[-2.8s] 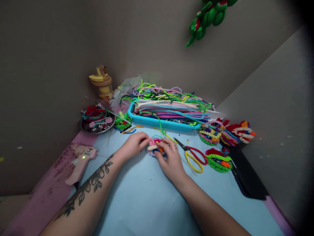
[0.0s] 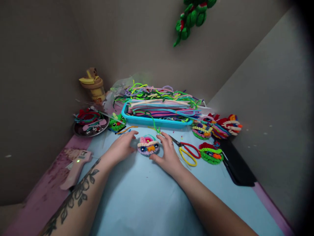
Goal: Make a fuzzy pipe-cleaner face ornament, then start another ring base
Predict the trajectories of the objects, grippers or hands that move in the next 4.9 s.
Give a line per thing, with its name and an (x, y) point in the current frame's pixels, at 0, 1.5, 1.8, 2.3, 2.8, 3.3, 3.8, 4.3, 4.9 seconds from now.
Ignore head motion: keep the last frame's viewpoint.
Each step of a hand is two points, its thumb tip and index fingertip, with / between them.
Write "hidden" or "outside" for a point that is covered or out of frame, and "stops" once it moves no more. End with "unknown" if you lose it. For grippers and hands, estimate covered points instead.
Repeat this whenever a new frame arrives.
left hand: (133, 148)/(138, 134) (138, 138)/(138, 141) (134, 135)/(138, 135) (130, 128)/(131, 133) (136, 133)/(136, 136) (133, 135)/(135, 132) (135, 136)/(136, 135) (134, 136)/(136, 134) (132, 133)/(134, 132)
right hand: (152, 155)/(156, 137) (151, 153)/(148, 140) (151, 153)/(149, 139) (159, 146)/(157, 144) (171, 122)/(165, 121) (149, 113)/(146, 114) (149, 112)/(146, 112) (151, 113)/(149, 113) (144, 116)/(143, 117)

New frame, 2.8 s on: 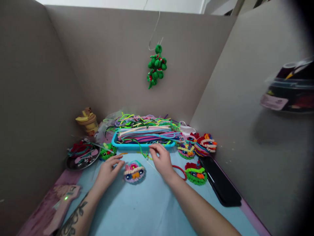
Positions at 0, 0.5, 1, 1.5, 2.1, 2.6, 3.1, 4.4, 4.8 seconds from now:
long pink pipe cleaner: hidden hidden hidden hidden hidden hidden (134, 139) (65, 189) (124, 175)
left hand: (125, 162)/(125, 164) (122, 164)/(125, 161) (124, 165)/(126, 163) (123, 165)/(125, 162) (121, 162)/(123, 160) (120, 162)/(123, 158) (119, 162)/(123, 158) (118, 160)/(122, 158) (117, 193)/(120, 191)
right hand: (152, 149)/(148, 148) (138, 140)/(136, 140) (137, 139)/(136, 138) (139, 140)/(138, 140) (133, 143)/(132, 144) (136, 159)/(136, 162) (137, 141)/(135, 143) (91, 174)/(93, 171) (150, 167)/(150, 168)

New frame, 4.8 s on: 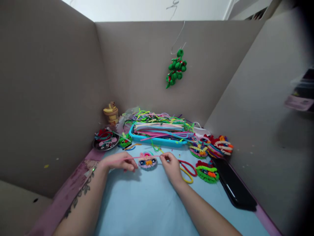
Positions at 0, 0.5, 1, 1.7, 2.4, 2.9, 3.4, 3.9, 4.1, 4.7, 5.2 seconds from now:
long pink pipe cleaner: (140, 157) (145, 151) (140, 150) (146, 144) (170, 134) (177, 148) (176, 148) (181, 151) (167, 158) (175, 158) (197, 154)
left hand: (134, 168)/(136, 168) (152, 153)/(152, 155) (154, 156)/(154, 158) (154, 156)/(152, 154) (158, 163)/(160, 156) (157, 166)/(163, 160) (159, 168)/(161, 159) (156, 167)/(159, 161) (155, 164)/(159, 159) (156, 165)/(159, 162) (159, 167)/(159, 162)
right hand: (162, 155)/(162, 157) (166, 153)/(166, 154) (162, 160)/(161, 160) (161, 167)/(155, 165) (161, 161)/(161, 162) (159, 161)/(160, 163) (162, 158)/(163, 162) stops

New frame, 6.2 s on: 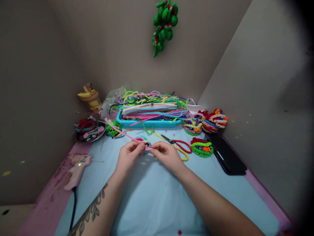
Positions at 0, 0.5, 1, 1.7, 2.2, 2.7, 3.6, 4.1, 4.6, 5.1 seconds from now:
long pink pipe cleaner: (129, 136) (118, 148) (118, 147) (123, 140) (125, 141) (121, 146) (144, 130) (132, 137) (129, 138) (127, 146)
left hand: (145, 143)/(146, 147) (151, 149)/(148, 149) (152, 149)/(149, 146) (147, 145)/(145, 144) (152, 150)/(149, 149) (151, 149)/(151, 149) (148, 150)/(149, 153) (145, 145)/(146, 147) (149, 147)/(149, 150) (152, 148)/(151, 150)
right hand: (150, 150)/(150, 150) (154, 145)/(155, 149) (154, 146)/(154, 150) (151, 148)/(152, 149) (152, 147)/(151, 150) (155, 144)/(155, 149) (151, 153)/(150, 154) (150, 152)/(148, 150) (151, 148)/(149, 148) (153, 147)/(150, 147)

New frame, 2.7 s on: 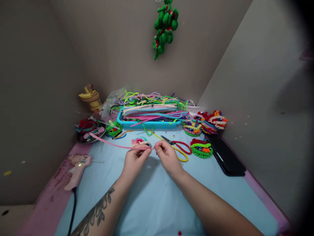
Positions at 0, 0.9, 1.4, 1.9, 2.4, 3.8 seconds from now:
long pink pipe cleaner: (122, 147) (145, 131) (133, 138) (129, 139) (127, 147) (130, 136)
left hand: (151, 150)/(151, 150) (148, 151)/(150, 154) (146, 146)/(147, 148) (150, 147)/(149, 151) (152, 149)/(152, 150) (146, 146)/(147, 150)
right hand: (156, 145)/(156, 150) (151, 154)/(150, 155) (151, 152)/(149, 151) (152, 149)/(150, 149) stops

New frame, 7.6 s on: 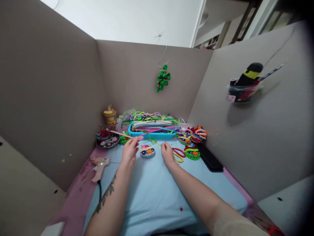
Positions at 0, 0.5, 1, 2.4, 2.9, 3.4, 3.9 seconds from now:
long pink pipe cleaner: (127, 136) (130, 136) (141, 137) (142, 144) (140, 142) (140, 147) (144, 147)
left hand: (140, 137)/(139, 139) (143, 139)/(144, 142) (152, 145)/(152, 147) (155, 150)/(155, 151) (155, 149)/(155, 151) (153, 149)/(153, 151) (153, 155)/(153, 157)
right hand: (163, 145)/(161, 147) (163, 145)/(161, 147) (158, 149)/(155, 149) (158, 150)/(157, 152) (156, 150)/(153, 150) (157, 148)/(154, 152) (154, 157)/(153, 159)

